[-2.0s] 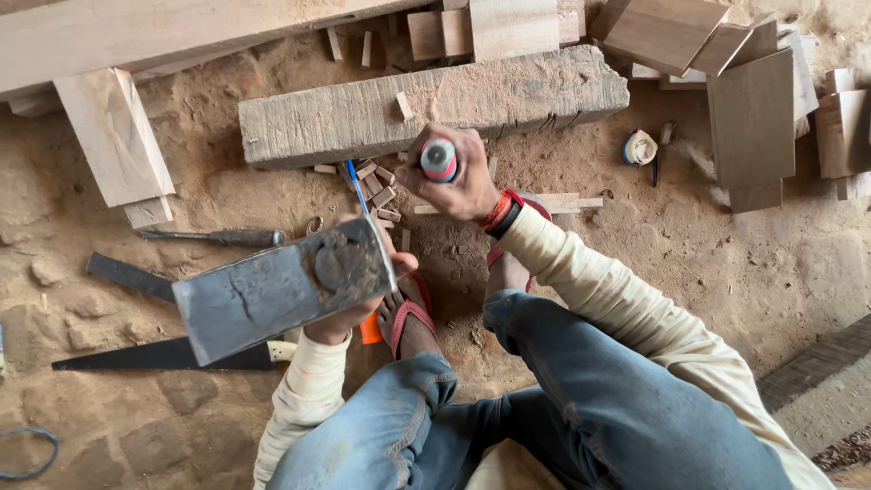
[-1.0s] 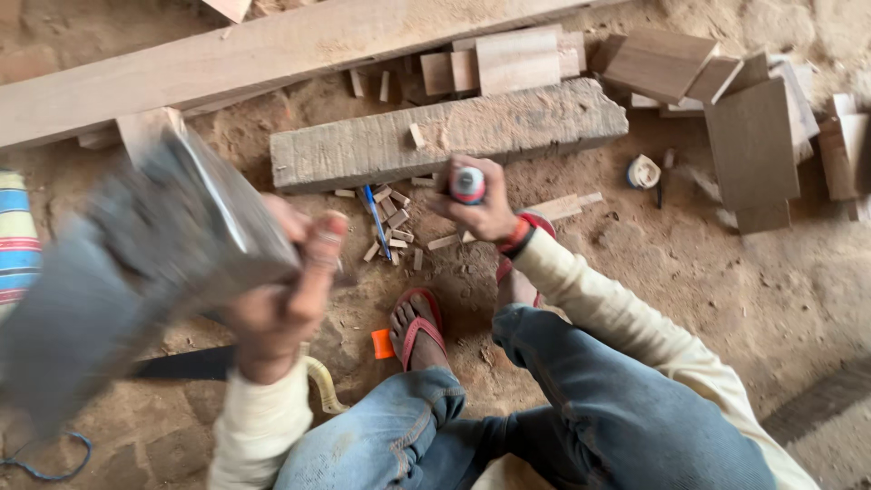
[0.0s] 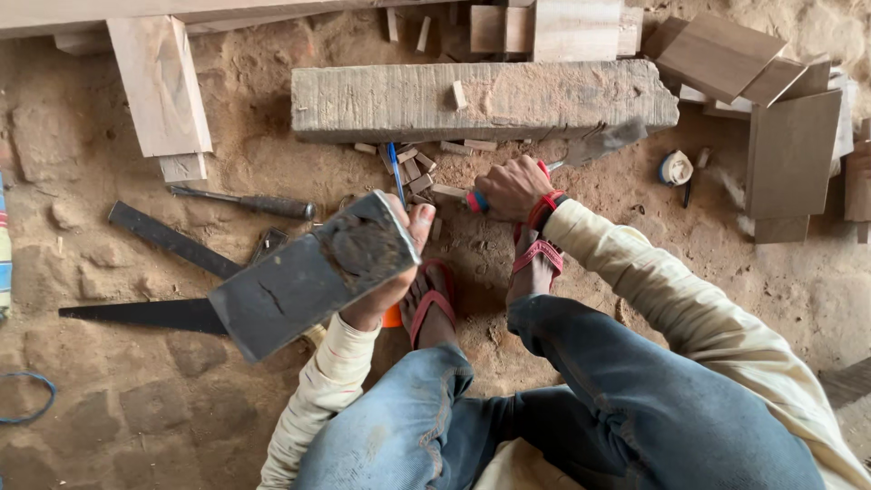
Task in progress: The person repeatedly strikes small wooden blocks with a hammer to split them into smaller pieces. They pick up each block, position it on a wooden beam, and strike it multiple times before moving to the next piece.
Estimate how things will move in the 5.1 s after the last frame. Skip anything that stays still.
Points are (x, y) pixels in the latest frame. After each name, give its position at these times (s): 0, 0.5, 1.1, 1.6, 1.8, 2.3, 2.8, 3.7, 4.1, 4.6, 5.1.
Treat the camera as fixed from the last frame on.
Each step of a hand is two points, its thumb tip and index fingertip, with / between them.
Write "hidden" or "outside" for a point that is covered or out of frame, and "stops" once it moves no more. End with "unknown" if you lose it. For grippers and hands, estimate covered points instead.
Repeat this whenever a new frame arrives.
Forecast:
steel adze hammer with wooden handle: (316, 275) (312, 323) (300, 320) (302, 321) (299, 303) (326, 146) (395, 141) (416, 198) (346, 238) (315, 275) (316, 256)
chisel with red and blue handle: (542, 171) (495, 93) (461, 111) (461, 125) (476, 166) (480, 176) (477, 179) (480, 122) (481, 97) (384, 145) (358, 155)
left hand: (430, 212)/(411, 228) (426, 264)/(379, 235) (410, 254)/(364, 233) (407, 267)/(359, 242) (405, 244)/(375, 222) (431, 195)/(422, 161) (445, 185)/(440, 169) (435, 205)/(432, 181) (435, 217)/(422, 187) (427, 210)/(405, 225) (429, 215)/(413, 204)
right hand: (487, 201)/(494, 186) (446, 109)/(464, 110) (414, 111)/(439, 111) (421, 137)/(443, 132) (436, 172)/(455, 168) (447, 184)/(460, 173) (441, 182)/(457, 160) (460, 197)/(455, 153) (453, 86)/(458, 78) (325, 148)/(343, 110) (315, 173)/(320, 132)

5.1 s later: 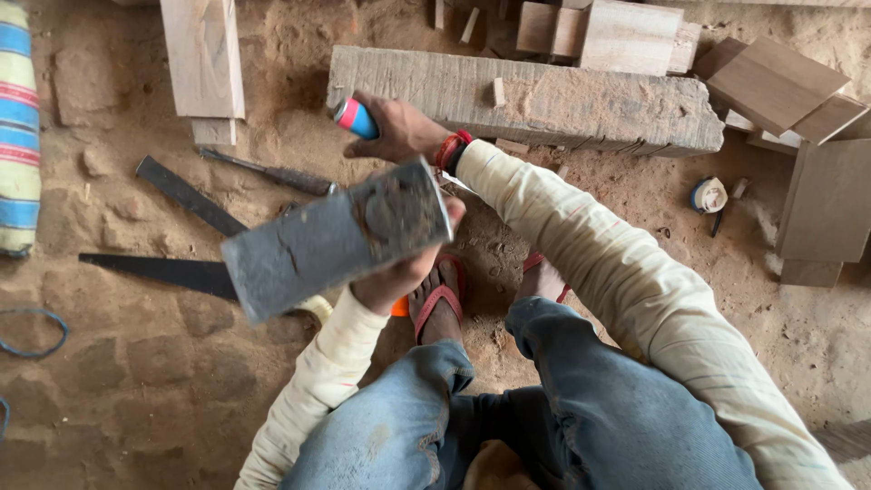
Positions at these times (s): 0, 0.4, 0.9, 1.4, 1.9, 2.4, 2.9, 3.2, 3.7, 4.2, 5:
steel adze hammer with wooden handle: (338, 238) (101, 103) (270, 109) (298, 185) (283, 194) (309, 187) (297, 176) (299, 188) (285, 187) (290, 185) (337, 166)
chisel with red and blue handle: (388, 140) (407, 146) (451, 129) (565, 152) (598, 195) (594, 172) (585, 177) (585, 182) (584, 172) (572, 173) (556, 171)
pale wooden block with tenons: (611, 235) (611, 235) (611, 235) (611, 235) (529, 175) (535, 189) (535, 194) (529, 192) (529, 192) (505, 197) (483, 182)
left hand: (454, 212)/(440, 199) (264, 99)/(237, 102) (343, 150)/(319, 140) (412, 166)/(407, 149) (404, 164)/(389, 157) (415, 167)/(411, 159) (399, 158)/(399, 156) (403, 161)/(397, 173) (402, 163)/(390, 168) (399, 160)/(392, 163) (429, 161)/(429, 150)
right hand: (343, 153)/(353, 113) (347, 149)/(360, 107) (396, 122)/(408, 82) (489, 173)/(499, 141) (524, 223)/(534, 142) (518, 203)/(513, 143) (509, 202)/(520, 188) (512, 196)/(511, 181) (517, 202)/(535, 177) (509, 212)/(525, 185) (510, 200)/(520, 181)

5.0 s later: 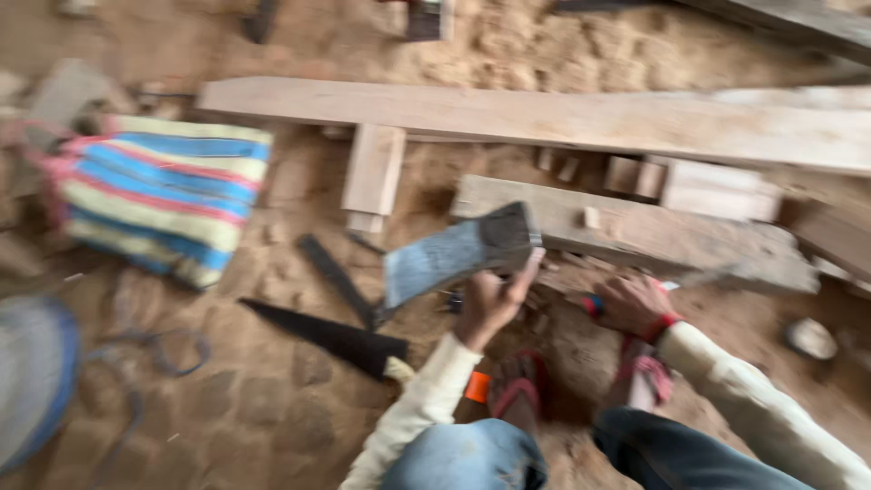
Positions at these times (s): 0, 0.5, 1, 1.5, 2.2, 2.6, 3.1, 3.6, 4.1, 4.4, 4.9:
steel adze hammer with wooden handle: (460, 253) (407, 250) (431, 273) (422, 273) (441, 263) (443, 286) (442, 282) (440, 282) (435, 292) (438, 297) (440, 200)
chisel with red and blue handle: (640, 293) (651, 300) (663, 298) (644, 301) (643, 218) (581, 226) (576, 230) (574, 232) (579, 246) (568, 271) (576, 265)
pale wooden block with tenons: (572, 289) (598, 302) (626, 316) (612, 322) (657, 329) stops
left hand: (533, 259)/(533, 251) (485, 257)/(475, 268) (522, 267)/(516, 272) (517, 265)/(505, 275) (523, 300)/(513, 270) (530, 323)/(516, 288) (530, 316)/(511, 286) (529, 317)/(511, 278) (525, 313)/(510, 291) (527, 317)/(515, 298) (553, 298)/(565, 254)
right hand: (592, 314)/(604, 297) (601, 322)/(611, 309) (603, 318)/(610, 308) (588, 311)/(597, 303) (598, 224)/(614, 199) (548, 224)/(567, 216) (541, 223)/(560, 226) (538, 233)/(557, 233) (550, 272)/(559, 264) (549, 292)/(552, 279) (555, 289)/(550, 263)

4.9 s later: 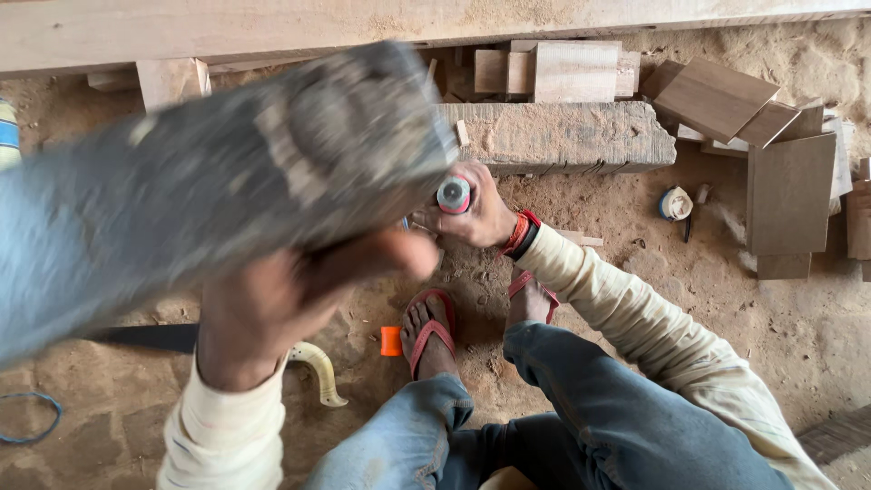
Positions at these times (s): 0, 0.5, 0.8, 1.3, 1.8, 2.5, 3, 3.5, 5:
steel adze hammer with wooden handle: (218, 191) (104, 179) (383, 200) (400, 168) (407, 190) (365, 175) (350, 210) (328, 276) (335, 268)
chisel with red and blue handle: (455, 195) (453, 205) hidden hidden hidden (486, 191) (508, 172) (534, 148) (533, 122)
left hand: (413, 275)/(418, 214) (418, 275)/(377, 201) (473, 253)/(460, 211) (469, 242)/(452, 176) (473, 243)/(443, 187) (453, 238)/(417, 188) (441, 241)/(431, 207) (463, 285)/(407, 211) (465, 278)/(417, 219)
right hand: (437, 228)/(428, 197) (429, 232)/(433, 207) (432, 222)/(434, 165) (442, 231)/(438, 161) (448, 237)/(446, 188) (454, 225)/(452, 173) (433, 244)/(417, 203) (520, 124)/(519, 124) (474, 122)/(488, 106)

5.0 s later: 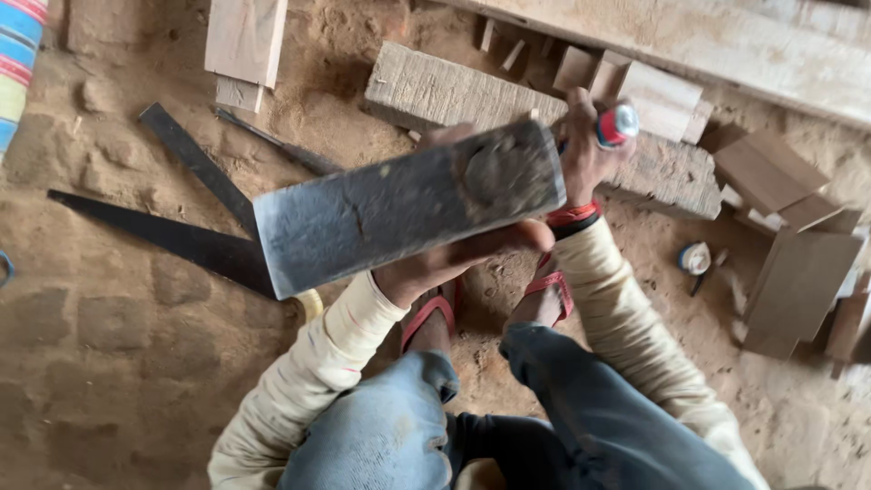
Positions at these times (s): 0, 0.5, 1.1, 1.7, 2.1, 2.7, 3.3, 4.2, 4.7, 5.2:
steel adze hammer with wooden handle: (408, 207) (392, 208) (371, 217) (399, 216) (387, 213) (302, 267) (330, 121) (357, 216) (426, 248) (424, 246)
chisel with red and blue handle: (606, 133) (632, 194) (676, 244) (410, 108) (397, 123) (416, 158) (423, 156) (543, 145) (603, 152) (654, 157)
left hand: (543, 258)/(509, 184) (523, 252)/(495, 182) (508, 251)/(470, 166) (460, 202)/(458, 186) (459, 214)/(450, 194) (310, 117)/(291, 127) (356, 163)/(317, 129) (458, 216)/(446, 179) (487, 237)/(487, 216) (476, 250)/(474, 220)
right hand: (548, 114)/(565, 104) (596, 202)/(613, 196) (627, 216)/(635, 205) (367, 121)/(381, 87) (366, 148)/(383, 109) (368, 160)/(368, 102) (377, 153)/(370, 103) (512, 144)/(517, 141) (523, 210)/(532, 180) (652, 125)/(656, 128)

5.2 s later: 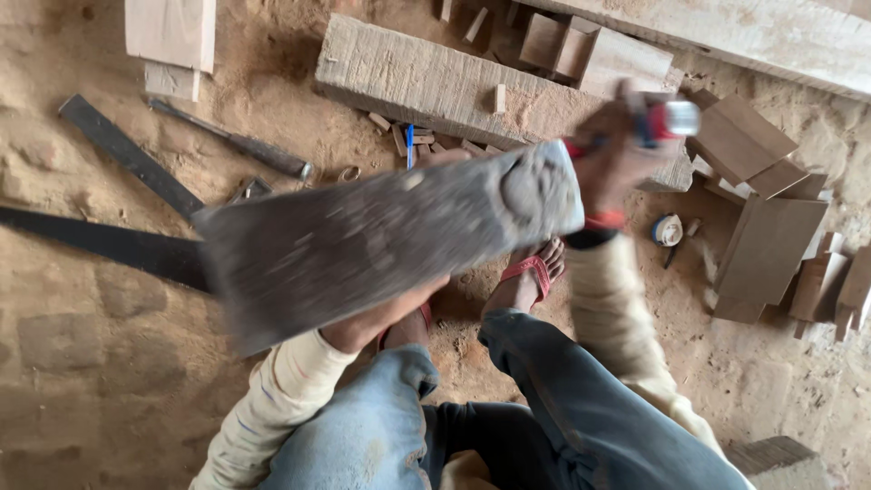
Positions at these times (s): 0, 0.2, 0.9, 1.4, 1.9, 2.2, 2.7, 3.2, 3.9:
steel adze hammer with wooden handle: (388, 245) (298, 279) (219, 228) (256, 219) (225, 213) (212, 209) (206, 194) (220, 162) (198, 154)
chisel with red and blue handle: (626, 133) (669, 184) (589, 281) (602, 280) (604, 276) (612, 262) (610, 264) (593, 250) (579, 243)
pale wooden block with tenons: (485, 215) (485, 215) (515, 209) (522, 194) (527, 189) (527, 184) (520, 187) (499, 186) (490, 181)
left hand: (445, 245)/(440, 215) (422, 233)/(404, 206) (374, 210)/(349, 190) (406, 195)/(383, 177) (378, 190)/(348, 168) (361, 185)/(319, 162) (361, 176)/(323, 156) (341, 168)/(298, 141) (310, 160)/(258, 134)
right hand: (623, 99)/(627, 102) (644, 149)/(659, 156) (587, 225)/(579, 233) (588, 220)/(591, 233) (595, 214)/(591, 222) (609, 205)/(601, 200) (592, 220)/(584, 204) (561, 227)/(558, 205) (551, 211)/(550, 199)

